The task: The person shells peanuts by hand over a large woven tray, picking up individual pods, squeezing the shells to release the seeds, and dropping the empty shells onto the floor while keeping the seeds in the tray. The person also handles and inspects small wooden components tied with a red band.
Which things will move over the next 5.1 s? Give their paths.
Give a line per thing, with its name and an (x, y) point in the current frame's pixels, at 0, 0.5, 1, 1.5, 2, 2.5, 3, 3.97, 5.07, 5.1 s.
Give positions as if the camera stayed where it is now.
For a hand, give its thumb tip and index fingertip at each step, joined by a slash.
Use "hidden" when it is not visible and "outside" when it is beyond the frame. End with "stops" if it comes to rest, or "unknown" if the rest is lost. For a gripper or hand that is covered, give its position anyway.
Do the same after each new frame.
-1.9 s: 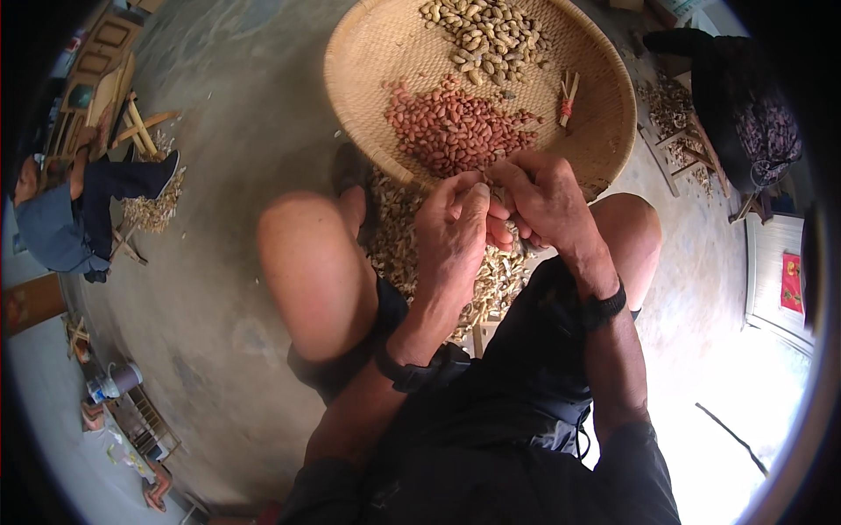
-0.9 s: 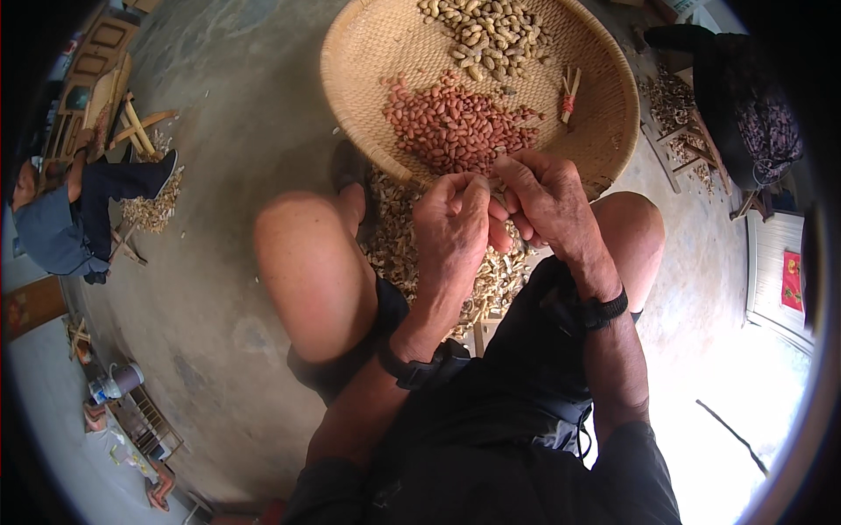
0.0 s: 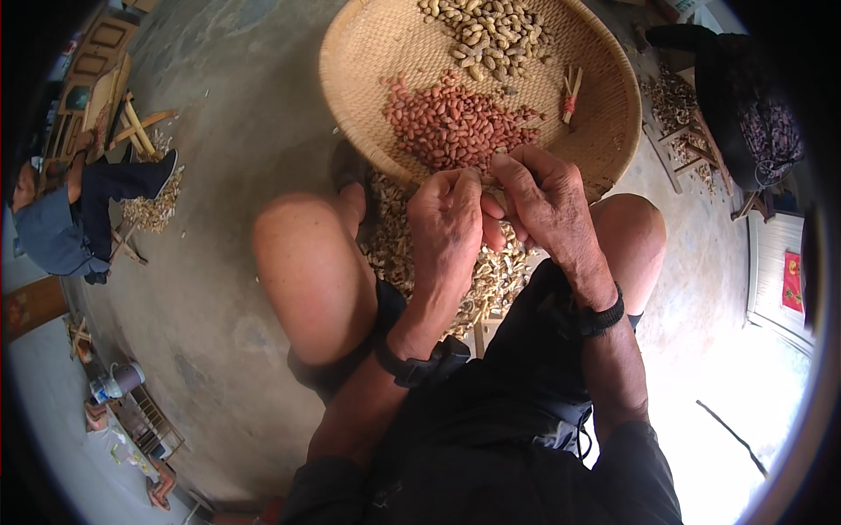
peanut pod: (488, 176) (492, 183) (473, 244) hidden hidden hidden hidden hidden hidden hidden
peanut pod: hidden hidden hidden hidden hidden (503, 71) (473, 59) (476, 48) (468, 60) (469, 59)
left hand: (474, 171)/(487, 184) (458, 173)/(480, 185) (445, 225)/(469, 227) (448, 140)/(468, 160) (444, 36)/(455, 54) (460, 28)/(468, 40) (473, 59)/(473, 59) (453, 40)/(472, 57) (459, 51)/(465, 87) (459, 50)/(467, 88)
right hand: (506, 166)/(496, 180) (513, 168)/(497, 179) (504, 242)/(491, 232) (547, 99)/(546, 102) (518, 74)/(520, 76) (510, 76)/(517, 76) (496, 71)/(496, 68) (475, 71)/(471, 51) (476, 87)/(485, 84) (476, 86)/(486, 84)

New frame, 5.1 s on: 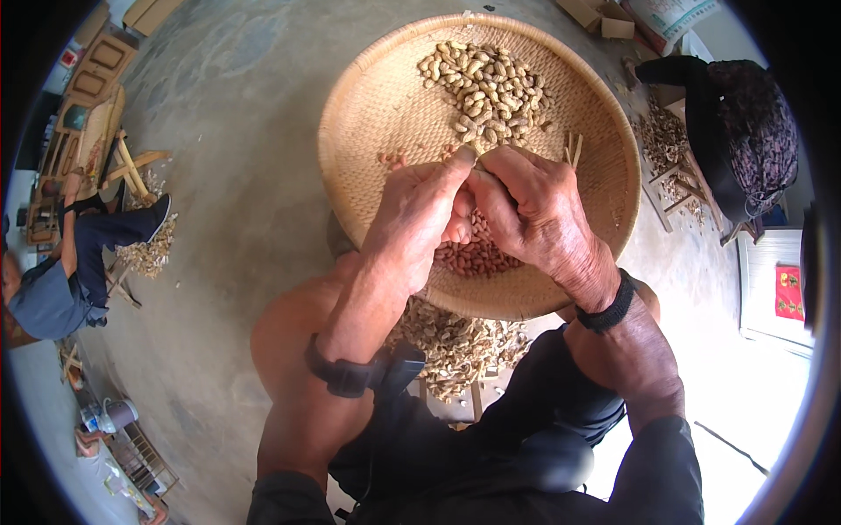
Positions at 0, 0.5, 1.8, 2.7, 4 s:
peanut pod: (477, 163) (478, 157) (478, 161) (448, 170) hidden
left hand: (468, 151)/(474, 194) (462, 149)/(468, 182) (468, 149)/(481, 180) (443, 140)/(469, 148) (437, 143)/(442, 136)
right hand: (484, 195)/(494, 194) (484, 188)/(479, 179) (500, 161)/(494, 158) (473, 157)/(472, 150) (467, 167)/(471, 166)

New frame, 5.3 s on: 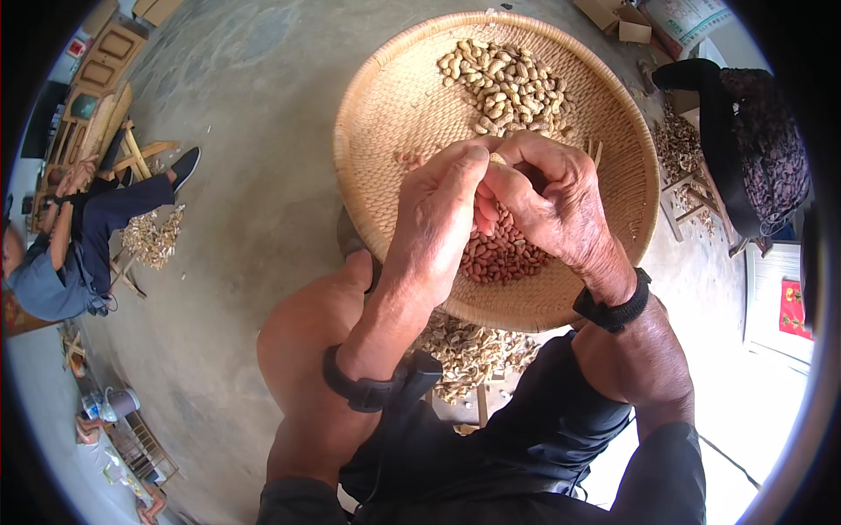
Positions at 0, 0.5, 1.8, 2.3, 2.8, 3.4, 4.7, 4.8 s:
pale yellow peanut pod: (495, 159) (488, 159) (497, 147) (517, 139) (507, 140) hidden hidden hidden
left hand: (473, 150)/(496, 150) (469, 149)/(492, 150) (469, 158)/(478, 151) (484, 193)/(485, 193) (451, 154)/(479, 161) (444, 151)/(454, 176) (470, 156)/(477, 185) (475, 158)/(481, 184)
right hand: (498, 177)/(497, 182) (493, 175)/(487, 177) (505, 157)/(495, 187) (521, 147)/(517, 169) (507, 156)/(501, 164) (534, 139)/(529, 139) (520, 155)/(518, 153) (517, 149)/(513, 148)

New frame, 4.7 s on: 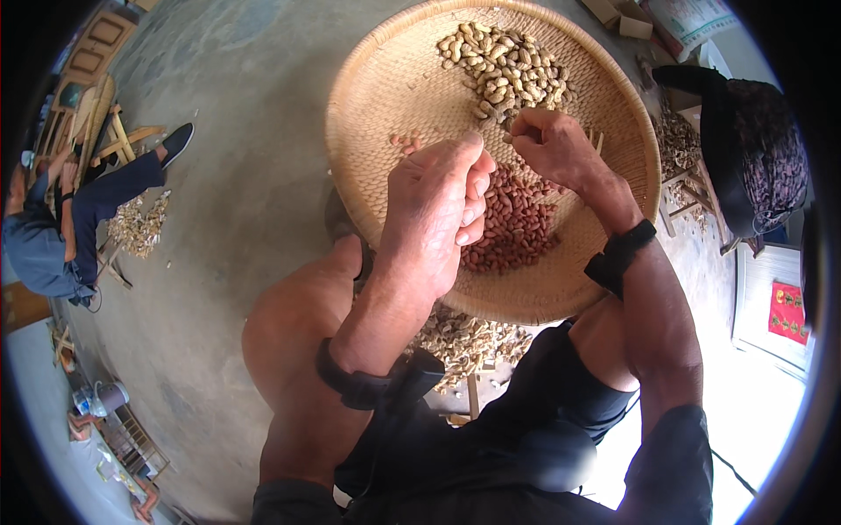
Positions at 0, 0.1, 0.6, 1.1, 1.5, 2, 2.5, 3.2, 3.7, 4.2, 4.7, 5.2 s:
peanut pod: (507, 136) (505, 130) (500, 151) (506, 136) (507, 144) (505, 149) (510, 164) (510, 160) (515, 142) (501, 158) hidden hidden
left hand: (476, 137)/(483, 167) (482, 139)/(487, 167) (489, 137)/(487, 167) (478, 123)/(507, 145) (487, 139)/(495, 183) (490, 144)/(494, 182) (498, 157)/(494, 193) (494, 149)/(498, 186) (495, 202)/(483, 216) (480, 155)/(497, 174) (470, 144)/(490, 171) (470, 141)/(486, 168)
right hand: (522, 140)/(520, 139) (521, 133)/(517, 132) (533, 159)/(517, 150) (512, 149)/(507, 127) (521, 157)/(510, 142) (517, 158)/(515, 156) (519, 172)/(518, 173) (526, 157)/(514, 162) (527, 151)/(516, 150) (511, 166)/(500, 167) (528, 139)/(513, 138) (564, 125)/(561, 122)

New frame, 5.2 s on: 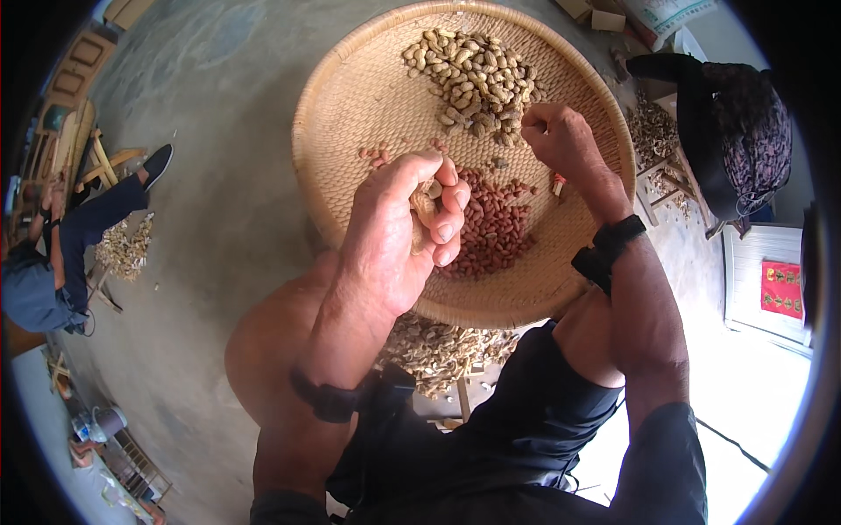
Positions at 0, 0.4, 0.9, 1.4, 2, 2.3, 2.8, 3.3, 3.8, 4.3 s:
dark peanut pod: hidden hidden hidden hidden hidden (504, 152) (503, 136) (452, 179) (453, 186) (528, 196)
left hand: (428, 153)/(446, 178) (444, 163)/(467, 173) (449, 165)/(468, 176) (446, 165)/(465, 173) (448, 166)/(467, 173) (446, 164)/(465, 171) (426, 148)/(456, 164) (442, 149)/(464, 163) (442, 158)/(467, 169) (527, 202)/(514, 243)
right hand: (531, 126)/(529, 122) (514, 140)/(507, 129) (512, 139)/(504, 133) (514, 139)/(511, 136) (509, 157)/(504, 155) (515, 152)/(512, 151) (510, 137)/(508, 141) (469, 180)/(468, 181) (477, 173)/(459, 174) (545, 102)/(531, 100)

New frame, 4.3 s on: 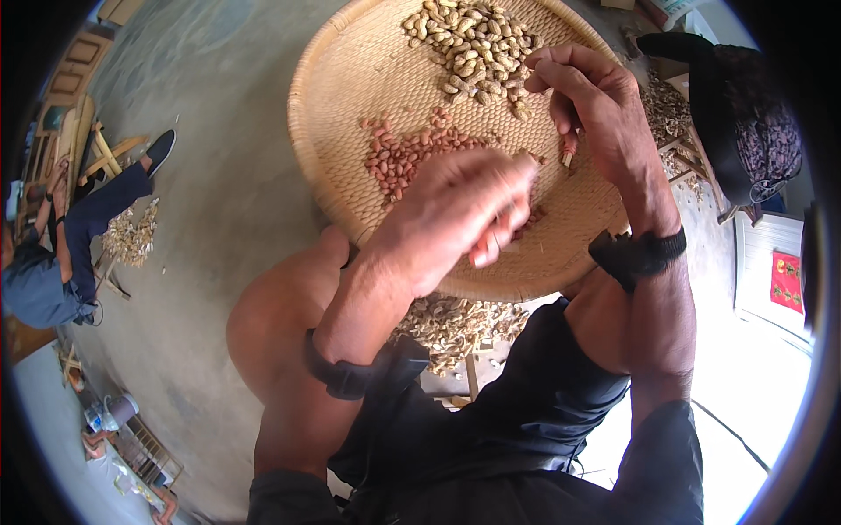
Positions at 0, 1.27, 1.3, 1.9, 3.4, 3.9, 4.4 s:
peanut pod: hidden (516, 97) (514, 95) (480, 128) (496, 119) (488, 127) (509, 129)
left hand: (529, 165)/(516, 209) (556, 269)/(549, 280) (553, 251)/(547, 264) (467, 125)/(461, 130) (468, 124)/(483, 149) (474, 119)/(483, 143) (481, 122)/(502, 133)
right hand: (546, 65)/(532, 64) (524, 111)/(529, 108) (525, 111)/(529, 108) (504, 138)/(509, 137) (507, 143)/(495, 123) (505, 141)/(501, 141) (525, 111)/(500, 114)

